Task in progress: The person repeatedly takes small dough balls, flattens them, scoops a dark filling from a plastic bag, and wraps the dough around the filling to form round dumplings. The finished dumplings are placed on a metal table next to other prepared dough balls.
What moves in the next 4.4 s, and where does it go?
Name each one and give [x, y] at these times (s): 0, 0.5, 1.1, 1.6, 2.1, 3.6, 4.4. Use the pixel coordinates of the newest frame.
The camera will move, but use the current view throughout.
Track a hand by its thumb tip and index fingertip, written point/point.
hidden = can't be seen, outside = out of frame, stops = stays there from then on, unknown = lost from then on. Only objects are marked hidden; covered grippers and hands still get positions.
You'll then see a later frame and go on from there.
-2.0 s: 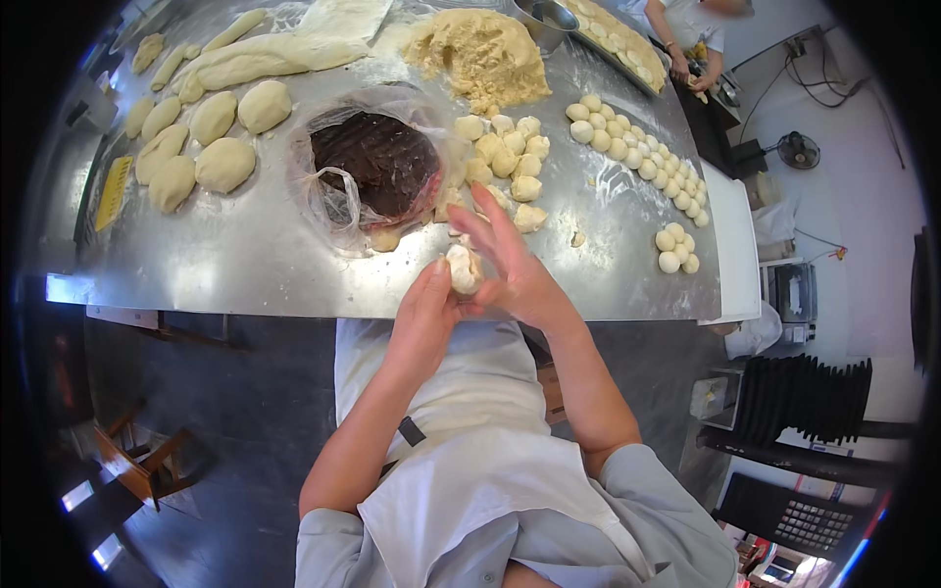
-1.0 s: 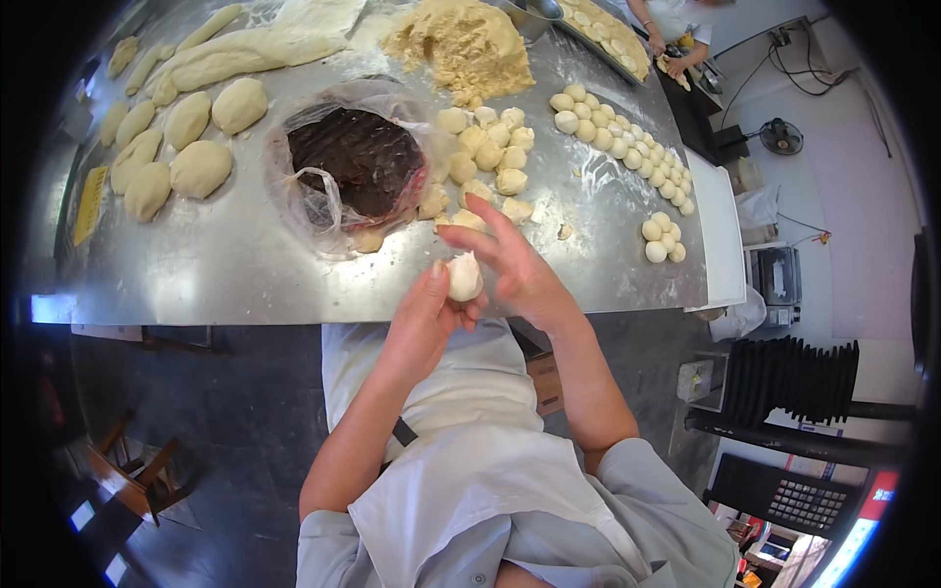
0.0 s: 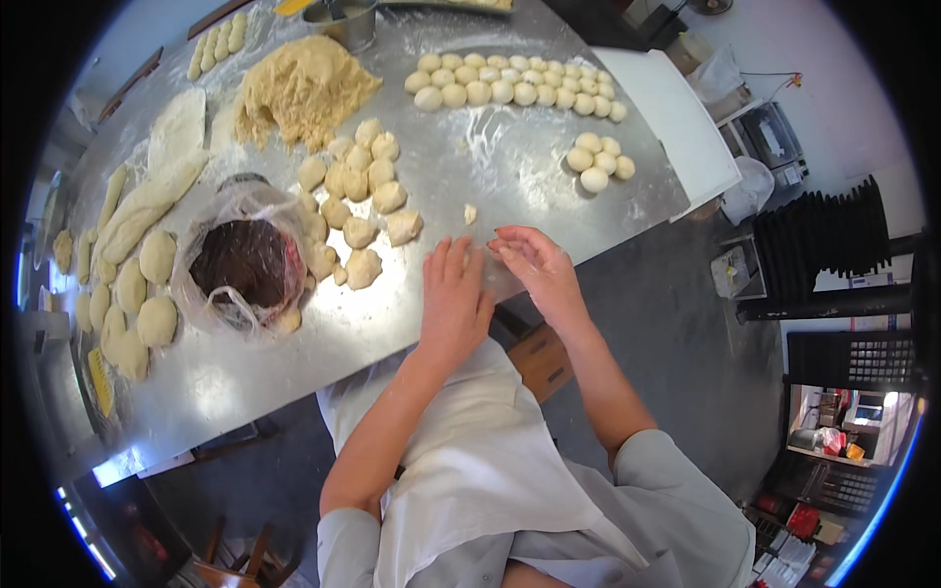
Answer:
small dough ball: [429, 285] [449, 272] [566, 142] stops
small dough ball: [385, 147] [385, 147] [385, 147] [386, 143] [504, 221] [277, 358] [250, 312]
left hand: [467, 286]/[469, 243] [354, 322]/[364, 308] [367, 326]/[374, 312] [372, 322]/[376, 308] [374, 325]/[380, 312] [266, 348]/[275, 322] [249, 296]/[244, 287]
right hand: [503, 254]/[502, 228] [445, 287]/[449, 243] [566, 133]/[573, 113] [385, 149]/[393, 127] [517, 231]/[508, 201] [289, 286]/[261, 256] [269, 273]/[262, 260]

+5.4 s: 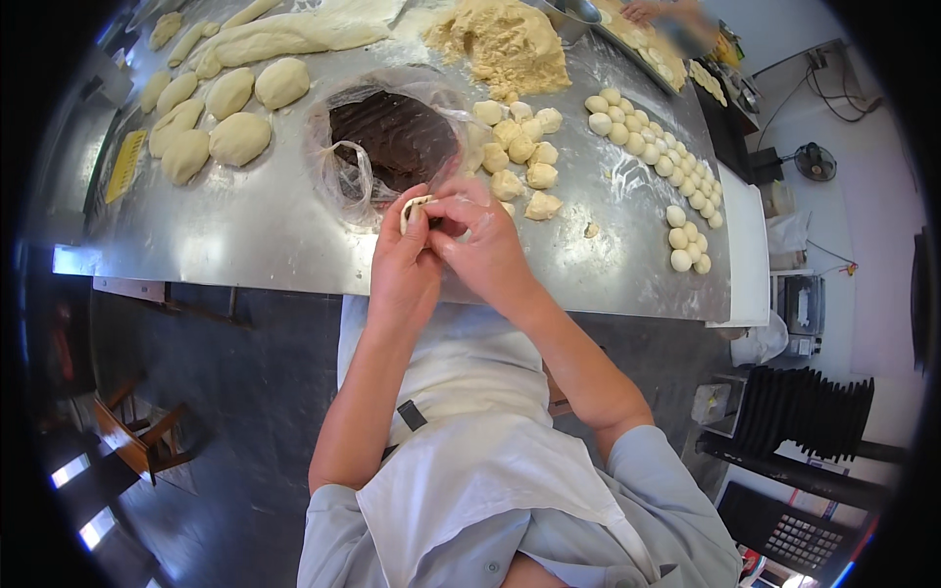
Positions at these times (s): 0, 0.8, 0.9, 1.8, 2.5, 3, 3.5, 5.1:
small dough ball: [416, 215] [437, 229] [458, 237] [486, 263] [490, 243] [499, 254] [501, 264] [663, 225]
left hand: [414, 207]/[422, 186] [444, 217]/[451, 199] [463, 225]/[473, 213] [484, 249]/[500, 243] [474, 221]/[503, 217] [479, 227]/[508, 230] [481, 242]/[515, 255] [488, 262]/[509, 240]
right hand: [435, 228]/[431, 207] [505, 242]/[513, 202] [483, 267]/[499, 204] [482, 285]/[496, 221] [492, 225]/[483, 209] [489, 237]/[476, 210] [492, 244]/[476, 235] [545, 284]/[578, 247]

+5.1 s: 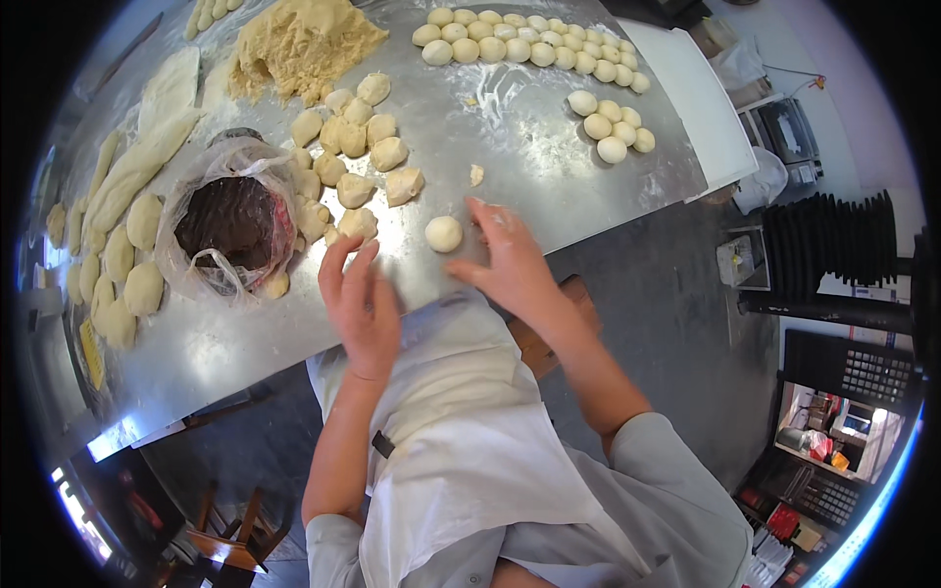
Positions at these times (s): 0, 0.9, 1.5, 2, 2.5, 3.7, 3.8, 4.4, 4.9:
small dough ball: [306, 128] [306, 128] [232, 98] [234, 82] [237, 68] [490, 181] [485, 181] [490, 196] [364, 287]
left hand: [374, 278]/[377, 249] [344, 298]/[353, 284] [231, 339]/[218, 324] [238, 347]/[228, 327] [235, 349]/[225, 330] [271, 317]/[270, 304] [313, 305]/[317, 292] [425, 238]/[434, 226] [329, 286]/[343, 263]
right hand: [455, 260]/[471, 202] [541, 171]/[545, 154] [221, 114]/[222, 88] [200, 91]/[205, 85] [218, 86]/[217, 69] [482, 142]/[503, 102] [470, 145]/[491, 105] [483, 200]/[495, 177] [441, 188]/[432, 161]

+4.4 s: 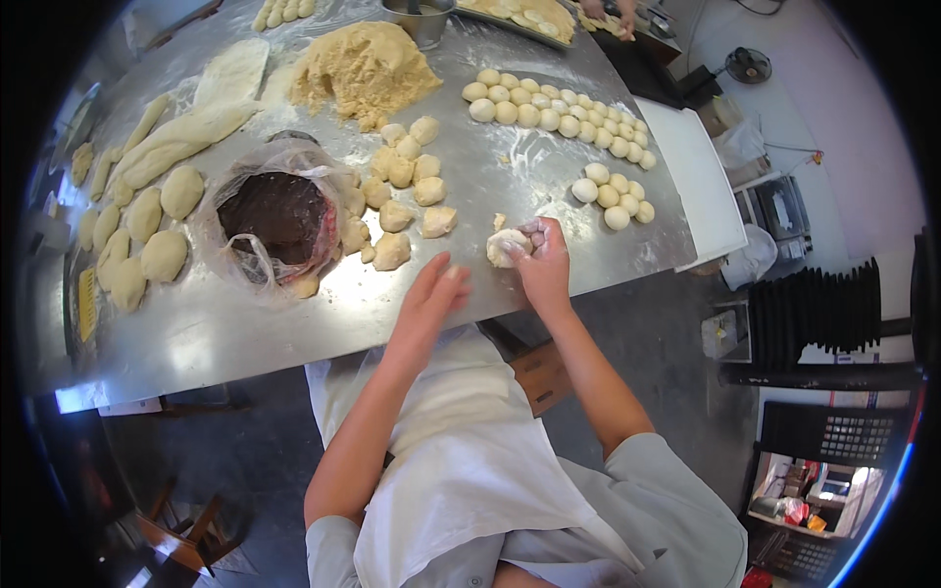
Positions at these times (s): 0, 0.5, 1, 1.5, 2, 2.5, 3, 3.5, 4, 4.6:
small dough ball: [507, 247] [384, 307] [287, 253] [283, 286] [266, 281] [278, 212] [278, 189] [274, 186] [274, 191] [268, 190]
left hand: [453, 270]/[459, 263] [359, 295]/[373, 278] [282, 265]/[272, 249] [272, 286]/[266, 275] [258, 283]/[251, 272] [271, 216]/[264, 207] [269, 193]/[263, 187] [265, 192]/[257, 186] [270, 201]/[262, 192] [268, 192]/[262, 187]
right hand: [503, 248]/[517, 230] [471, 230]/[467, 205] [319, 227]/[289, 206] [306, 220]/[283, 201] [292, 260]/[272, 258] [302, 211]/[283, 205] [300, 209]/[295, 201] [301, 225]/[291, 212] [297, 225]/[283, 223] [294, 179]/[282, 166]

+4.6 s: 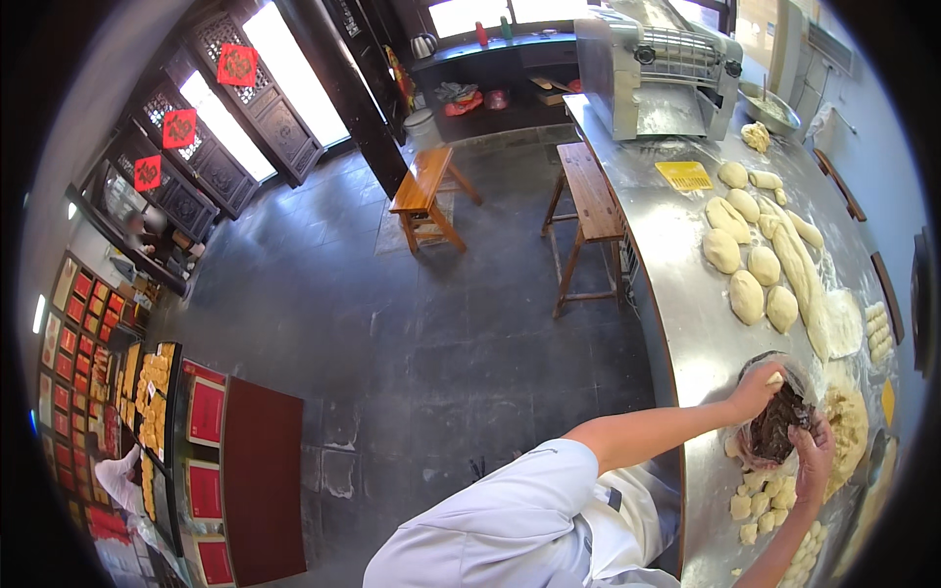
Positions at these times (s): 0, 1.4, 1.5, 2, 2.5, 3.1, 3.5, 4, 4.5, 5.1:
small dough ball: [773, 379] [733, 425] [733, 424] [733, 420] [706, 422] [702, 416] [717, 400] [709, 426] [712, 438] [715, 452]
left hand: [778, 387]/[780, 379] [742, 429]/[748, 426] [742, 429]/[748, 425] [736, 426]/[745, 407] [710, 401]/[724, 403] [704, 394]/[717, 404] [714, 397]/[723, 395] [710, 414]/[713, 420] [713, 433]/[716, 439] [725, 442]/[729, 447]
right hand: [798, 425]/[804, 412] [732, 443]/[744, 433] [734, 444]/[744, 436] [735, 437]/[744, 429] [776, 438]/[779, 425] [760, 434]/[770, 422] [712, 422]/[718, 412] [707, 436]/[736, 404] [701, 436]/[720, 410] [715, 444]/[731, 419]

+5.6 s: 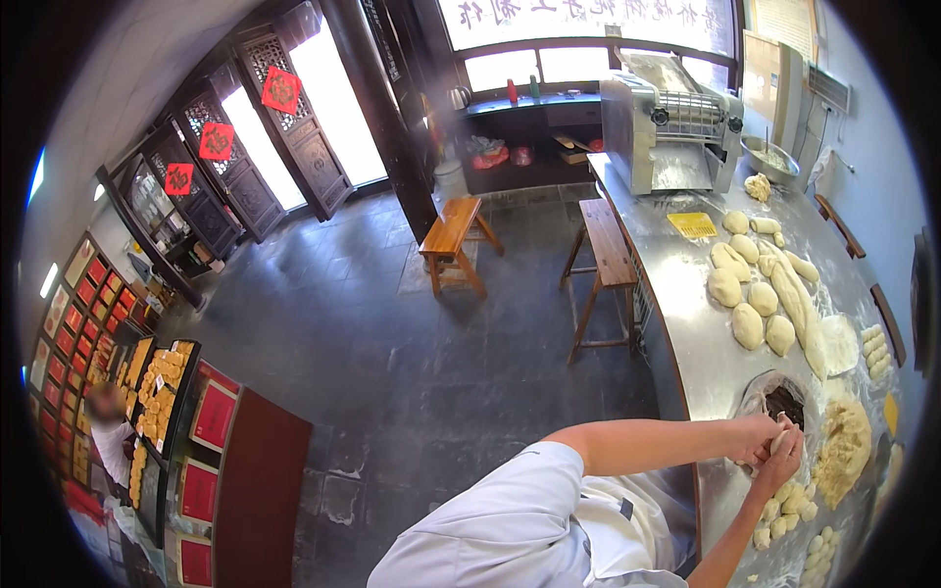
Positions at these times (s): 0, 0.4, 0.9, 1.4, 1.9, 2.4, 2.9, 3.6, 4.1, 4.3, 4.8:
small dough ball: [779, 442] [780, 462] [778, 468] [758, 441] [749, 449] [752, 486] [727, 549] [739, 544] [735, 545] [745, 550] outside
left hand: [789, 418]/[787, 444] [782, 443]/[774, 470] [781, 452]/[778, 474] [754, 425]/[758, 448] [745, 431]/[753, 451] [762, 467]/[761, 491] [743, 537]/[730, 556] [739, 519]/[757, 517] [726, 492]/[734, 499] stops
right hand: [793, 430]/[785, 421] [783, 452]/[783, 432] [784, 464]/[791, 440] [776, 433]/[771, 420] [762, 428]/[755, 420] [756, 492]/[771, 477] [750, 560]/[759, 552] [753, 569]/[763, 564] [711, 545]/[740, 539] [726, 545]/[748, 546] outside

